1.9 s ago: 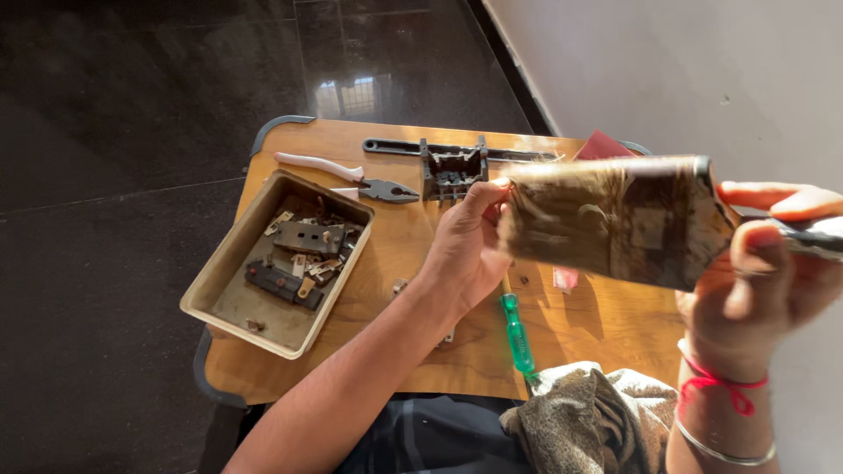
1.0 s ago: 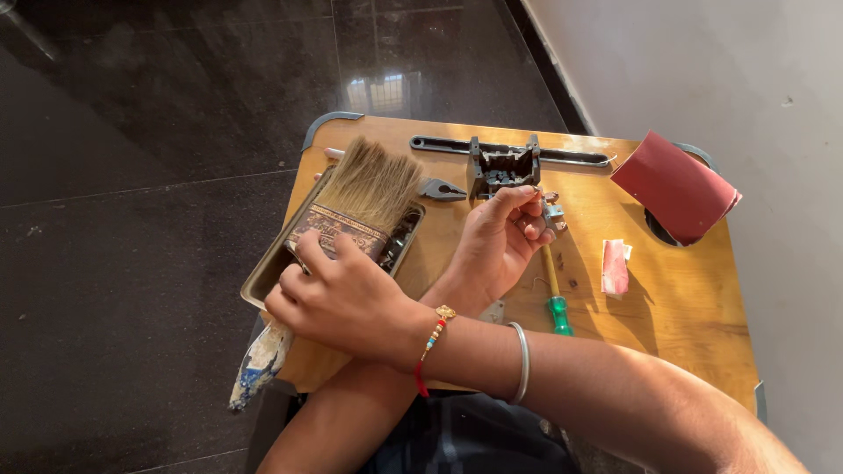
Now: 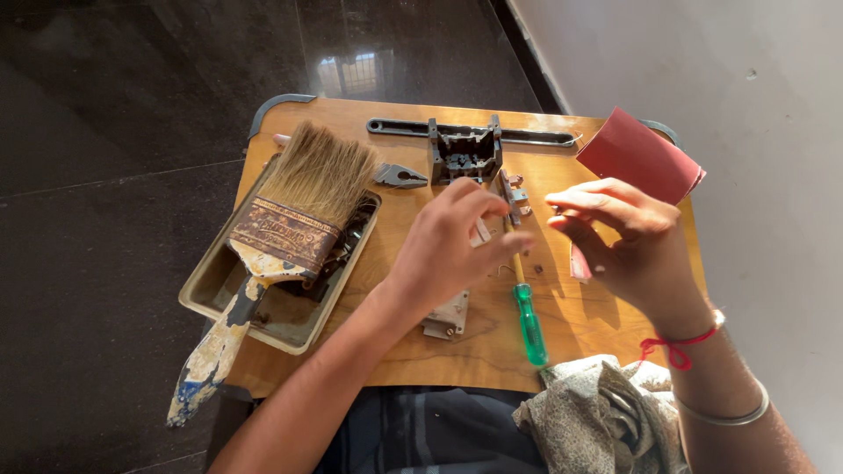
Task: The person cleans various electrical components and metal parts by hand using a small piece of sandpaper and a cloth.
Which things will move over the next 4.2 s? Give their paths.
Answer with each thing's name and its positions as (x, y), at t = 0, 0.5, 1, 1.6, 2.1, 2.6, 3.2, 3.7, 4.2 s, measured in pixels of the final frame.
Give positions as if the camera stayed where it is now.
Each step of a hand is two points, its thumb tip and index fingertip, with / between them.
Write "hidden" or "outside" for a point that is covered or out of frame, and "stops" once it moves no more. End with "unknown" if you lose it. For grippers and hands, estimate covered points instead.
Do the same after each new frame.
white plastic coil with two terminals: (481, 232) (485, 230) (503, 224) (475, 211) (513, 239) (544, 255) (575, 262) (579, 270) (574, 259)
small folded piece of red sandpaper: (581, 265) (581, 265) (580, 258) (578, 251) (605, 238) (588, 249) (603, 255) (606, 237) (602, 238)
tiny dark metal screw: (557, 211) (567, 223) (553, 221) (537, 218) (537, 218) (537, 218) (537, 218) hidden hidden
left hand: (527, 240)/(505, 213) (492, 253)/(481, 222) (479, 222)/(522, 221) (481, 219)/(481, 204) (528, 266)/(503, 227) (560, 274)/(556, 234) (592, 286)/(574, 245) (592, 286)/(574, 249) (593, 271)/(568, 238)
right hand: (557, 224)/(555, 203) (572, 241)/(562, 212) (546, 224)/(544, 212) (583, 250)/(601, 224) (611, 247)/(598, 233) (592, 232)/(585, 251) (612, 241)/(598, 261) (613, 231)/(601, 244) (608, 221)/(598, 235)

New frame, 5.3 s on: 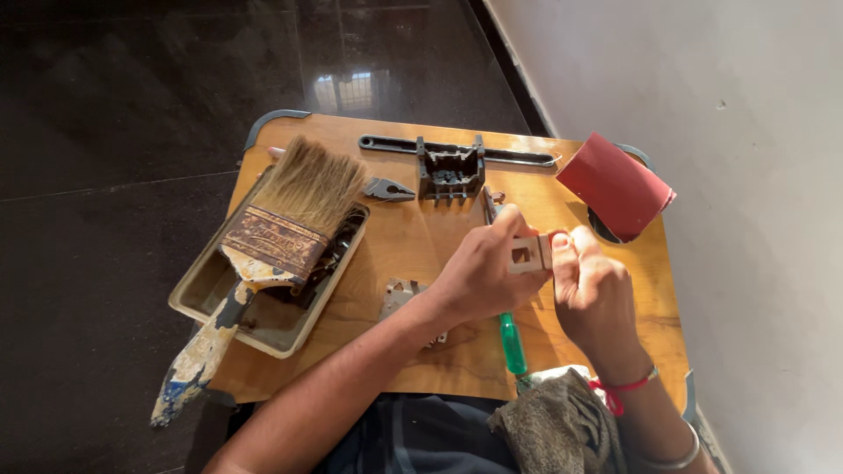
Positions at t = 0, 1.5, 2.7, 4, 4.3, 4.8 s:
white plastic coil with two terminals: (528, 254) (538, 278) (538, 272) (520, 259) (519, 263) (517, 269)
small folded piece of red sandpaper: (555, 244) (564, 234) (560, 217) (563, 259) (547, 258) (541, 255)
left hand: (551, 279)/(524, 245) (554, 295)/(534, 262) (553, 292)/(531, 259) (545, 288)/(543, 250) (538, 288)/(527, 252) (537, 287)/(531, 249)
right hand: (562, 236)/(563, 247) (570, 232)/(565, 253) (572, 210)/(567, 232) (568, 247)/(563, 266) (556, 247)/(554, 268) (555, 241)/(542, 253)

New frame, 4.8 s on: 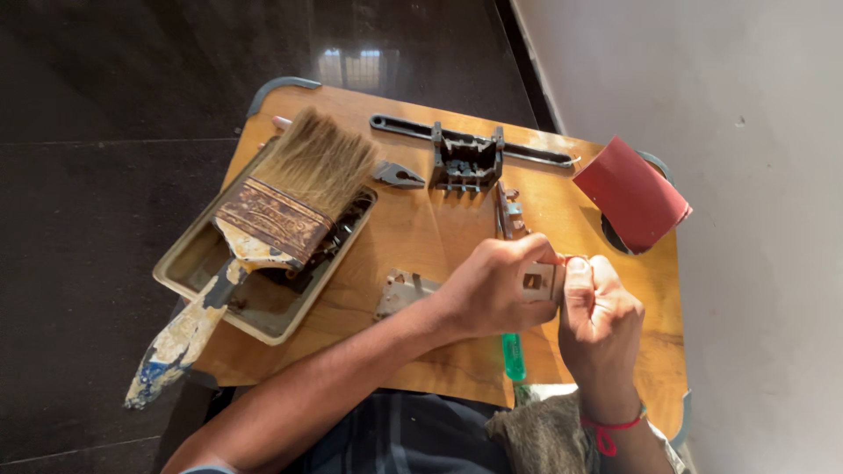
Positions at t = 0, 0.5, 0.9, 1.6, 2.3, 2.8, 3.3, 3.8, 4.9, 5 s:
white plastic coil with two terminals: (537, 280) (540, 275) (547, 280) (537, 266) (548, 281) (538, 266) (551, 269) (572, 245) (542, 242) (539, 234)
small folded piece of red sandpaper: (564, 269) (573, 255) (577, 248) (563, 274) (572, 260) (562, 270) (585, 243) (614, 218) (587, 219) (580, 217)
left hand: (557, 302)/(555, 262) (561, 299)/(558, 256) (561, 305)/(558, 265) (555, 289)/(550, 253) (557, 301)/(559, 262) (552, 290)/(549, 257) (566, 292)/(571, 253) (599, 238)/(597, 250) (564, 225)/(551, 233) (555, 215)/(547, 225)
right hand: (582, 256)/(564, 266) (586, 251)/(576, 271) (590, 250)/(575, 259) (576, 254)/(571, 277) (580, 254)/(572, 263) (577, 254)/(563, 271) (597, 235)/(580, 246) (637, 208)/(617, 240) (593, 224)/(577, 223) (597, 221)/(577, 221)

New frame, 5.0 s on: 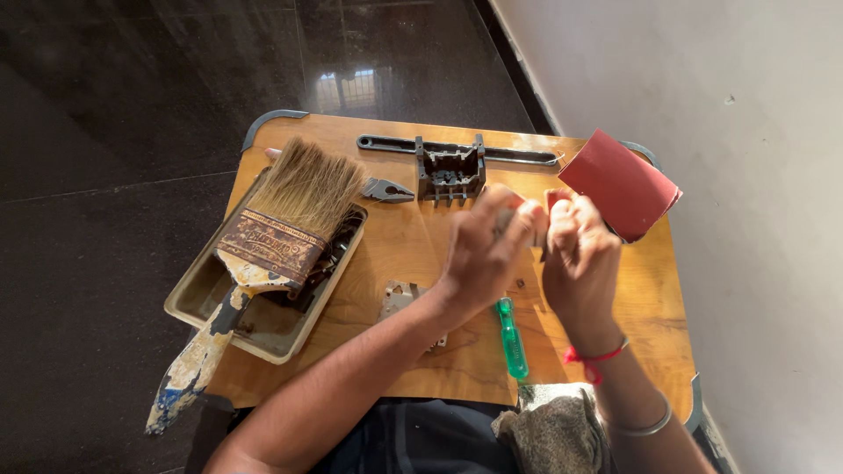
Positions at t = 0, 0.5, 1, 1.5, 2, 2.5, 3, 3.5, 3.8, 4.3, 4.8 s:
white plastic coil with two terminals: (516, 226) (516, 231) (514, 235) (521, 236) (506, 227) (507, 226) (511, 217) (527, 222) (525, 228) (534, 237) (523, 230)
small folded piece of red sandpaper: (552, 205) (548, 208) (545, 209) (548, 203) (537, 221) (588, 213) (603, 238) (587, 249) (581, 241) (572, 230) (564, 231)
left hand: (528, 207)/(523, 217) (534, 217)/(529, 221) (529, 212)/(523, 216) (528, 212)/(523, 218) (528, 216)/(520, 222) (512, 209)/(512, 219) (510, 211)/(518, 204) (520, 228)/(532, 194) (521, 234)/(531, 200) (540, 263)/(547, 199) (548, 253)/(521, 210)
right hand: (566, 208)/(550, 210) (561, 206)/(549, 201) (555, 210)/(543, 209) (550, 209)/(537, 206) (533, 219)/(534, 217) (602, 198)/(583, 220) (616, 221)/(605, 218) (612, 229)/(596, 225) (598, 230)/(580, 228) (575, 224)/(585, 220) (584, 215)/(587, 230)

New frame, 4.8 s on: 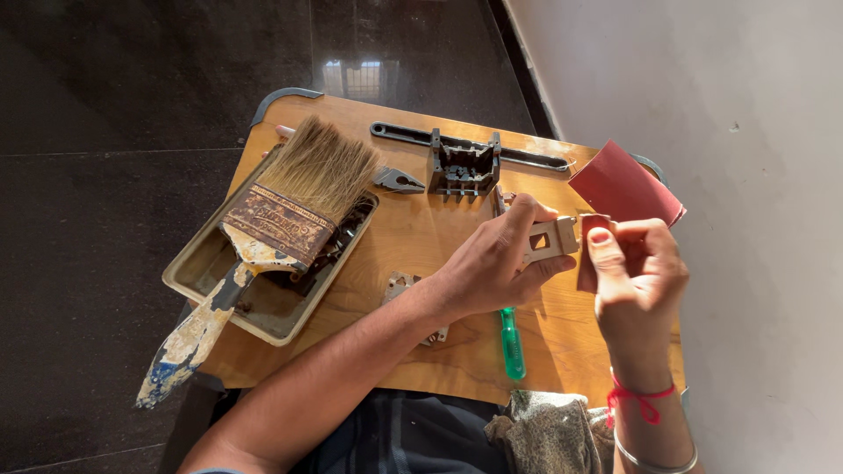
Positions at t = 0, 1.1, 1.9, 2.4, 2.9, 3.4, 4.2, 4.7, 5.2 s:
white plastic coil with two terminals: (548, 240) (537, 232) (547, 251) (549, 251) (539, 232) (535, 228) (552, 229) stops
small folded piece of red sandpaper: (589, 245) (573, 246) (583, 230) (586, 221) (576, 251) (628, 252) (615, 257) (593, 232) (614, 248)
left hand: (571, 266)/(548, 220) (565, 264)/(538, 224) (565, 276)/(534, 234) (561, 276)/(539, 232) (556, 265)/(533, 216) (556, 261)/(535, 209) (569, 260)/(575, 205) (571, 266)/(577, 211) (574, 260)/(578, 204)
right hand: (611, 231)/(612, 246) (584, 224)/(594, 240) (590, 224)/(594, 241) (590, 225)/(596, 240) (586, 229)/(591, 247) (648, 234)/(637, 233) (638, 232)/(618, 246) (608, 234)/(589, 227) (637, 235)/(607, 231)

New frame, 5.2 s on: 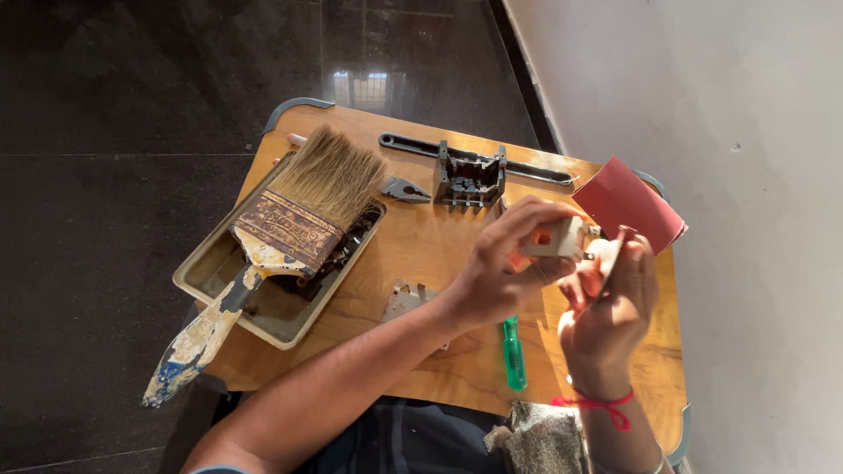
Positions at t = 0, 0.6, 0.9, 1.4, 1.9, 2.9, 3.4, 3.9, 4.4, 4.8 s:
white plastic coil with two terminals: (553, 238) (565, 250) (566, 252) (547, 225) (543, 227) (508, 184) (505, 200) (495, 233) (498, 237) (519, 247)
small folded piece of red sandpaper: (614, 258) (610, 241) (605, 238) (640, 237) (645, 242) (556, 295) stops
tiny dark metal screw: hidden hidden hidden hidden hidden (521, 238) (524, 240) (526, 243) (568, 237) (574, 242)
left hand: (574, 269)/(579, 214) (569, 266)/(587, 231) (565, 262)/(585, 233) (535, 228)/(562, 207) (537, 224)/(560, 222) (498, 176)/(518, 180) (527, 207)/(525, 191) (519, 250)/(509, 211) (520, 257)/(512, 215) (531, 269)/(528, 225)
right hand: (637, 246)/(607, 241) (630, 231)/(601, 247) (619, 233)/(591, 243) (639, 218)/(615, 243) (662, 237)/(650, 273) (561, 283)/(567, 266) (533, 298)/(530, 273) (552, 261)/(532, 230) (580, 250)/(565, 237) (591, 256)/(579, 243)

